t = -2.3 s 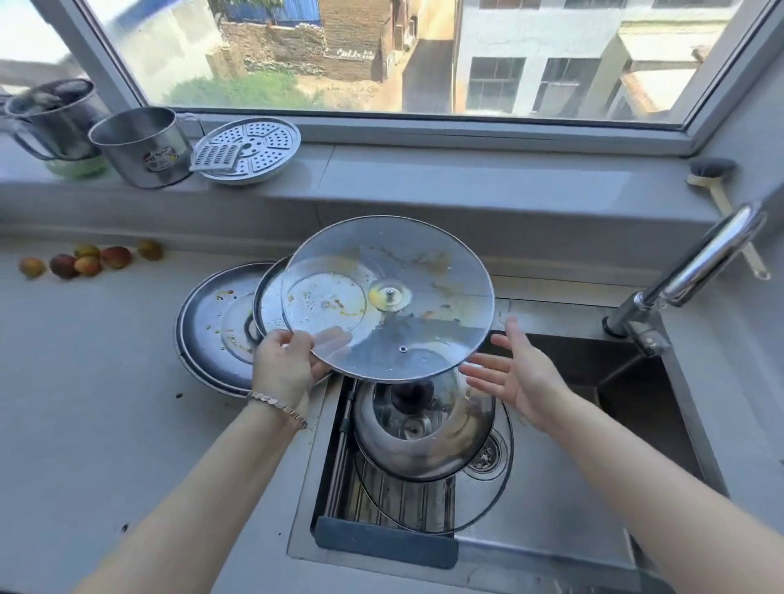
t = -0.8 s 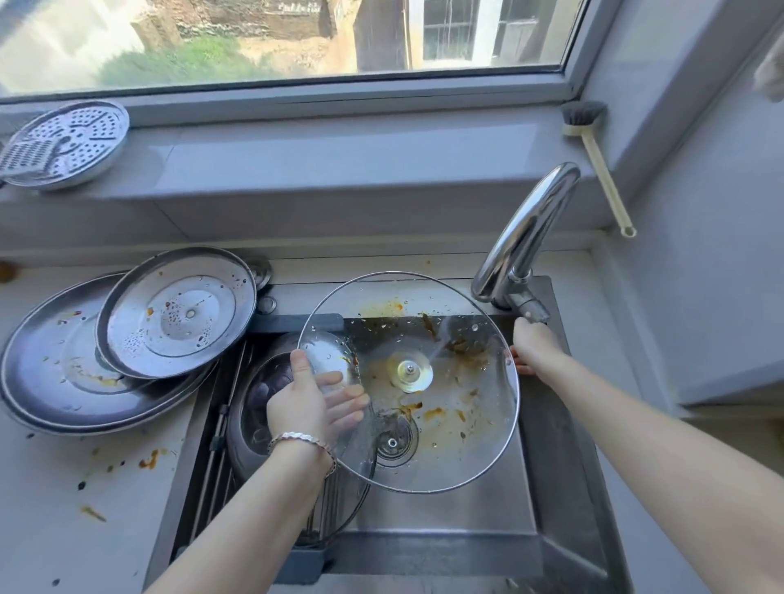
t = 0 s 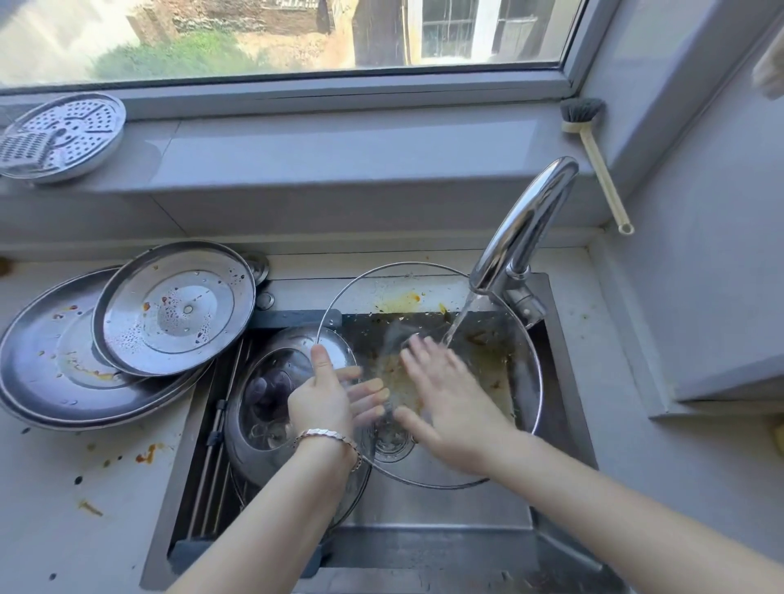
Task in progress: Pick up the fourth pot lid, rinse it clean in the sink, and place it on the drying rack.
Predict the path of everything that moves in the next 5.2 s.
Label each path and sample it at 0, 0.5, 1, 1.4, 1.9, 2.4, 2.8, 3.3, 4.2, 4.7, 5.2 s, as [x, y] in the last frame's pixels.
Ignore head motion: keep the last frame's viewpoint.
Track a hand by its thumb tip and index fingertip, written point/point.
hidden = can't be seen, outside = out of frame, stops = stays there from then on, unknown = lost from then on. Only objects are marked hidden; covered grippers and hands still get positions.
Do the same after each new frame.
glass pot lid with steel knob: [429, 374] [442, 402] [458, 427] [452, 436] [387, 406] [449, 443] [447, 437] [444, 415] [411, 376] [462, 447] [503, 483]
left hand: [319, 342]/[365, 371] [325, 359]/[371, 394] [330, 377]/[376, 414] [330, 382]/[377, 420] [297, 353]/[333, 392] [335, 375]/[376, 418] [331, 371]/[374, 412] [331, 363]/[376, 402] [295, 346]/[344, 378] [384, 408]/[406, 442] [464, 437]/[414, 444]
right hand: [398, 407]/[399, 343] [398, 402]/[409, 331] [366, 407]/[363, 339] [362, 382]/[368, 321] [450, 412]/[472, 363] [375, 342]/[406, 291] [394, 349]/[419, 294] [435, 337]/[475, 295] [405, 461]/[403, 392] [442, 560]/[420, 450] [516, 445]/[469, 441]

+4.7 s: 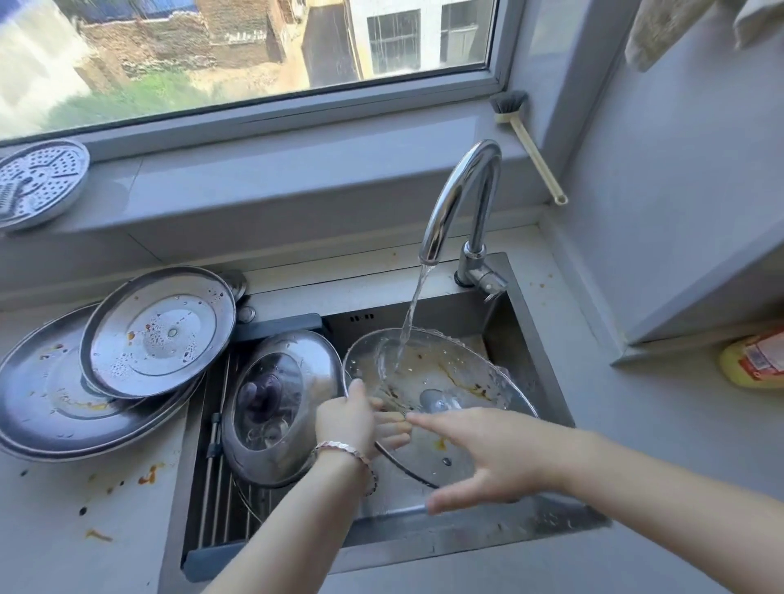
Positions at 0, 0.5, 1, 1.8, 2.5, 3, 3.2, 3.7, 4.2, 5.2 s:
glass pot lid with steel knob: [439, 407] [473, 426] [433, 391] [411, 386] [404, 386] [401, 361] [396, 352] [356, 342] [373, 353] [377, 361]
left hand: [364, 385]/[388, 410] [433, 391]/[392, 407] [386, 342]/[415, 365] [355, 341]/[391, 364] [346, 351]/[384, 369] [314, 328]/[358, 345] [300, 322]/[346, 336] [265, 328]/[317, 334] [294, 326]/[339, 344] [288, 327]/[335, 346]
right hand: [426, 497]/[400, 413] [481, 392]/[441, 396] [409, 322]/[396, 288] [382, 301]/[415, 278] [399, 287]/[429, 281] [339, 363]/[333, 318] [335, 386]/[320, 345] [365, 414]/[383, 349] [430, 330]/[431, 307] [416, 340]/[407, 311]

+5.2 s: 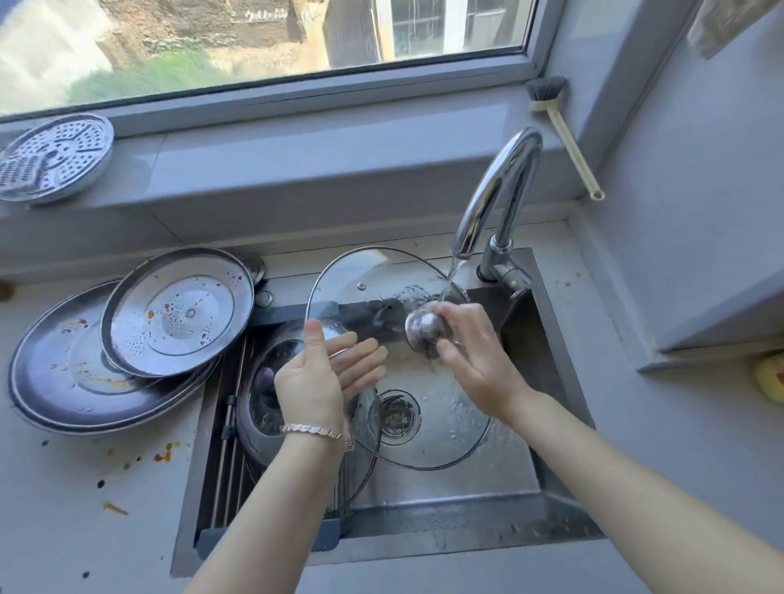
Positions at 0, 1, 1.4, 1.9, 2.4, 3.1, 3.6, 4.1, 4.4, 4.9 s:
glass pot lid with steel knob: [401, 356] [447, 411] [456, 399] [507, 380] [426, 394] [439, 394] [409, 408] [423, 361] [466, 376] [473, 386]
left hand: [312, 316]/[358, 338] [376, 368]/[380, 383] [429, 360]/[432, 365] [422, 364]/[432, 376] [338, 365]/[360, 364] [330, 367]/[354, 374] [313, 366]/[335, 376] [403, 356]/[399, 359] [411, 346]/[419, 358] [360, 445]/[367, 451]
right hand: [442, 336]/[432, 306] [511, 392]/[507, 419] [442, 383]/[435, 356] [560, 346]/[550, 337] [490, 402]/[486, 388] [515, 304]/[509, 301] [499, 319]/[487, 312] [414, 422]/[416, 391] [467, 363]/[463, 359] [475, 355]/[467, 352]

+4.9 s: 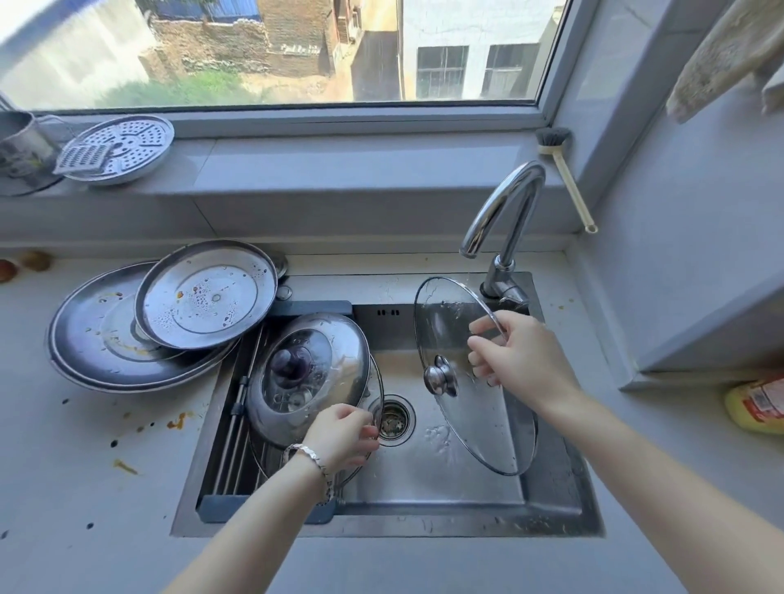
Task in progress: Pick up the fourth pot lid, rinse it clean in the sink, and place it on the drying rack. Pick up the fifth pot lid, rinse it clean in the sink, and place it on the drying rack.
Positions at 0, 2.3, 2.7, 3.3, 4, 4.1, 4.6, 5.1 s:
glass pot lid with steel knob: [473, 375] [292, 404] [297, 400] stops
steel pot lid with white knob: [207, 295] hidden [243, 263] [410, 353] [430, 351] [429, 351] [430, 352] [448, 354]
chrome faucet handle: [516, 300] [516, 300] [516, 300] [516, 296] [516, 295] [517, 295] [517, 290] [514, 279]
right hand: [478, 341]/[472, 337] [328, 331]/[316, 329] [379, 338]/[365, 338] [496, 288]/[503, 320] [504, 304]/[505, 311] [506, 306]/[507, 312] [516, 287]/[525, 299] [422, 334]/[435, 287]

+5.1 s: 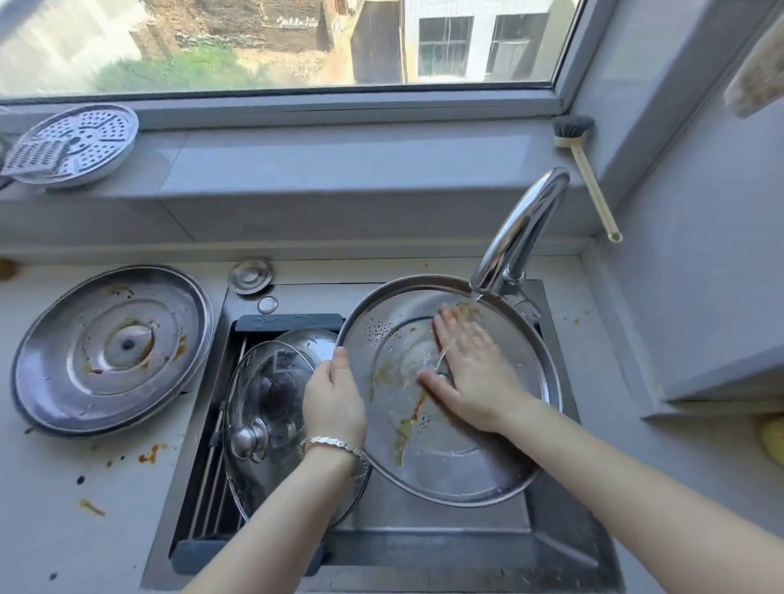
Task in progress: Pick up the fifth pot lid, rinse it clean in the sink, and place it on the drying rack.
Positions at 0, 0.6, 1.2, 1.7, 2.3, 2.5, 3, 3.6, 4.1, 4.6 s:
steel pot lid with white knob: [448, 389] [464, 405] [481, 427] [472, 413] [438, 359] [468, 396] [455, 364] [441, 351] [419, 381] [439, 431]
left hand: [332, 341]/[353, 372] [345, 357]/[370, 384] [356, 364]/[371, 375] [352, 351]/[368, 390] [325, 345]/[342, 353] [353, 338]/[374, 367] [336, 324]/[355, 359] [339, 303]/[350, 345] [372, 309]/[378, 289] [340, 358]/[355, 388]
right hand: [417, 376]/[433, 311] [404, 391]/[409, 325] [402, 392]/[392, 331] [414, 377]/[420, 302] [443, 334]/[497, 297] [392, 351]/[407, 302] [426, 365]/[423, 313] [403, 442]/[369, 422] [479, 459]/[466, 456] [417, 374]/[446, 340]

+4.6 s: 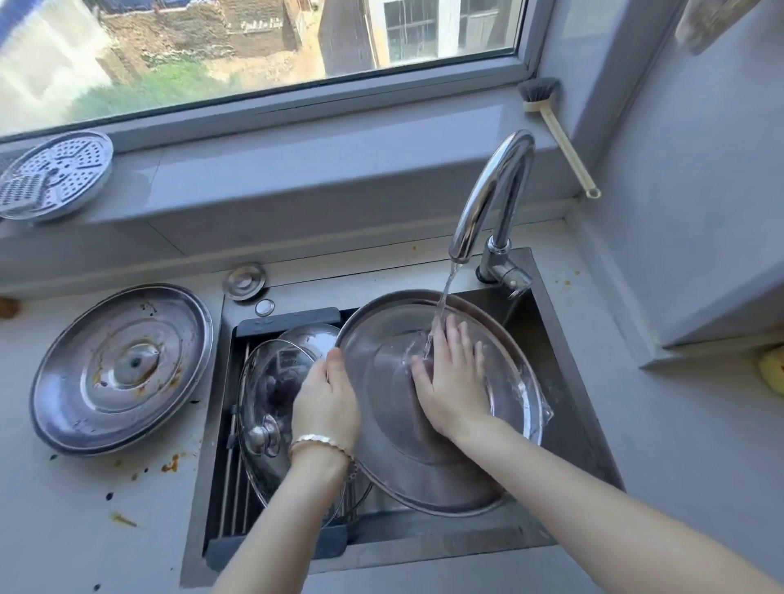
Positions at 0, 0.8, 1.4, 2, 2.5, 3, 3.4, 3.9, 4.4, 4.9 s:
steel pot lid with white knob: [439, 402] [432, 375] [454, 363] [498, 387] [435, 367] [438, 375] [437, 380] [375, 317] [380, 334] [351, 321]
left hand: [334, 344]/[354, 372] [315, 332]/[338, 372] [394, 374]/[394, 373] [454, 370]/[462, 402] [364, 330]/[404, 352] [365, 325]/[402, 354] [392, 339]/[392, 398] [283, 296]/[323, 311] [293, 321]/[334, 329] [270, 321]/[302, 316]
right hand: [413, 352]/[438, 316] [427, 336]/[445, 286] [470, 429]/[477, 408] [492, 352]/[461, 342] [384, 368]/[385, 314] [387, 312]/[410, 276] [439, 273]/[452, 279] [372, 380]/[375, 329] [399, 345]/[387, 307] [368, 379]/[409, 315]

